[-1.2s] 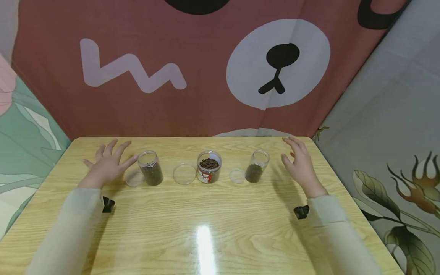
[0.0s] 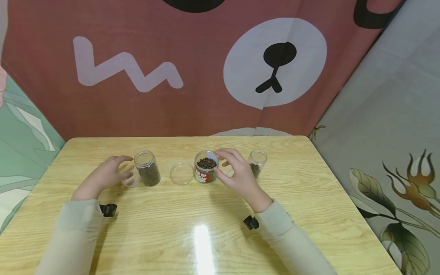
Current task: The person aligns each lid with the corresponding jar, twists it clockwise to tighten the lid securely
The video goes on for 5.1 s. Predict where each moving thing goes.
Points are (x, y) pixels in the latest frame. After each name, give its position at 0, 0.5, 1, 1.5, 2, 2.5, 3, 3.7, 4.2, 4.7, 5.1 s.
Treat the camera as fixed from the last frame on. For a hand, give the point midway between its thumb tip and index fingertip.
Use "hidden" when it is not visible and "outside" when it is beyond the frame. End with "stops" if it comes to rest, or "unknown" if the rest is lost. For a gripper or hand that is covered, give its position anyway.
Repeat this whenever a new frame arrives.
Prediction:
tall clear jar of dark grains: (147, 169) (147, 169) (147, 169) (147, 169) (147, 169) (147, 169) (147, 170) (146, 169) (147, 172) (150, 175) (152, 178)
small translucent round lid: (131, 179) (131, 179) (131, 179) (131, 179) (131, 179) (131, 179) (132, 178) (132, 178) (132, 177) (129, 171) (129, 162)
left hand: (134, 166) (136, 170) (137, 173) (138, 176) (139, 177) (138, 179) (138, 179) (139, 179) (139, 179) (137, 168) (133, 158)
right hand: (216, 161) (189, 167) (176, 170) (166, 169) (159, 169) (156, 169) (151, 169) (150, 167) (151, 171) (153, 174) (155, 177)

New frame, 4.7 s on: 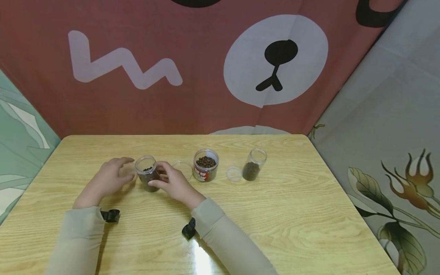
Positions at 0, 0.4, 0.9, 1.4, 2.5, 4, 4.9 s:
tall clear jar of dark grains: (148, 174) (150, 177) (152, 181) stops
small translucent round lid: (127, 170) (127, 161) (130, 157) (133, 158) (145, 168) (150, 172) (149, 172)
left hand: (135, 167) (131, 156) (134, 155) (134, 156) (141, 170) (146, 176) (148, 171)
right hand: (152, 173) (154, 176) (156, 181) (157, 183) stops

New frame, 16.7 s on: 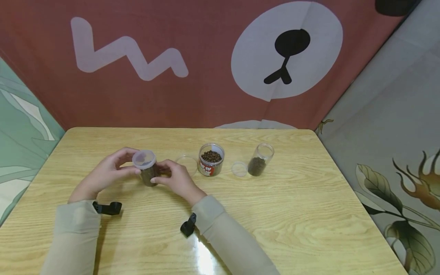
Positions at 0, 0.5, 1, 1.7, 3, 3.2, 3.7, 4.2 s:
tall clear jar of dark grains: (147, 169) (146, 164) (146, 160) stops
small translucent round lid: (144, 159) (142, 153) (142, 148) stops
left hand: (143, 162) (140, 156) (139, 152) (139, 151) (137, 147) (137, 146) (146, 149) (172, 155)
right hand: (154, 173) (152, 168) (151, 164) (151, 162) (166, 158) (170, 155) (186, 150) (201, 146)

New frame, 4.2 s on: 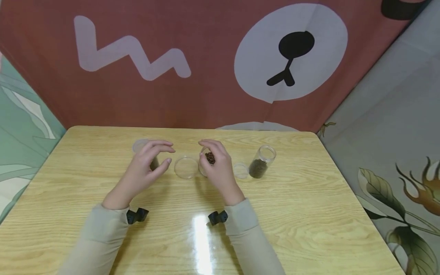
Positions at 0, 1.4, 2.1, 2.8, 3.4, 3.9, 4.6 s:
wide clear round lid: (186, 167) (186, 167) (186, 167) (189, 167) (188, 163) (186, 154) (189, 146)
left hand: (173, 156) (185, 167) (187, 167) (192, 165) (191, 162) (189, 151) (187, 143)
right hand: (202, 147) (226, 149) (219, 160) (217, 162) stops

